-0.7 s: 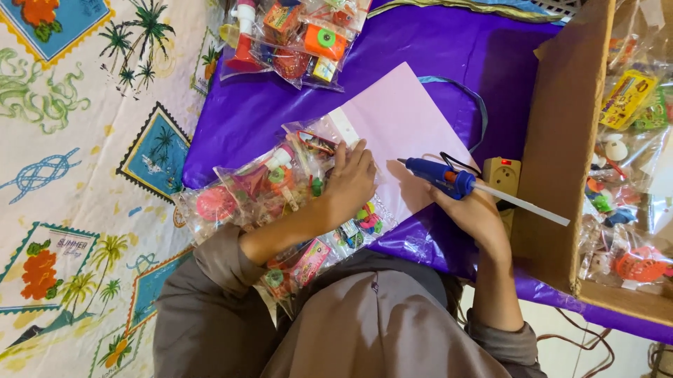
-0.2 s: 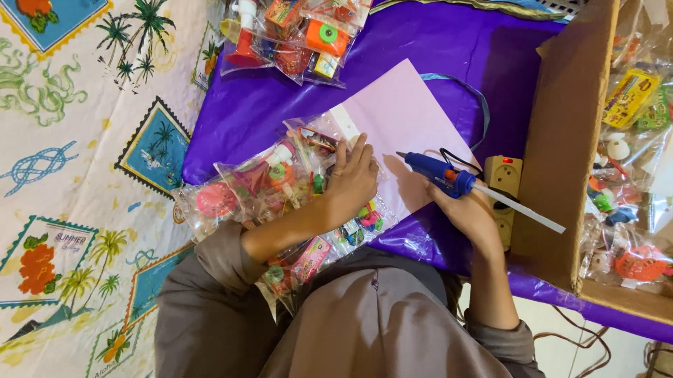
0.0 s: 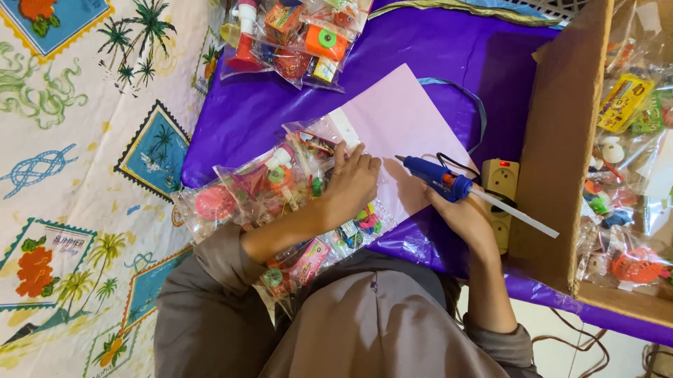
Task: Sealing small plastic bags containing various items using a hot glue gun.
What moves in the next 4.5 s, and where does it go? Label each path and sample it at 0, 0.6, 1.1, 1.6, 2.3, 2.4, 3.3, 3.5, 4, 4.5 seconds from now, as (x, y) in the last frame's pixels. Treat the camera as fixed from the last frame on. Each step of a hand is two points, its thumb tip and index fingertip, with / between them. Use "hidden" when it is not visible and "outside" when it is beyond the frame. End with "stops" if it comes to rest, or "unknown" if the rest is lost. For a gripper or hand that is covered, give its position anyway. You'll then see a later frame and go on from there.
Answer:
blue hot glue gun: (439, 177) (440, 181) (416, 187) (411, 185) (411, 187) (411, 187) (413, 189) (412, 189) (408, 189) (404, 181)
left hand: (373, 183)/(374, 165) (379, 167)/(374, 163) (373, 161)/(370, 163) stops
right hand: (410, 176)/(425, 178) (425, 190)/(435, 196) (406, 197)/(417, 192) (404, 197)/(416, 198) (403, 199)/(416, 200) (403, 199)/(416, 200) (405, 202)/(417, 201) (405, 203)/(418, 204) (403, 207)/(415, 204) (402, 200)/(412, 190)

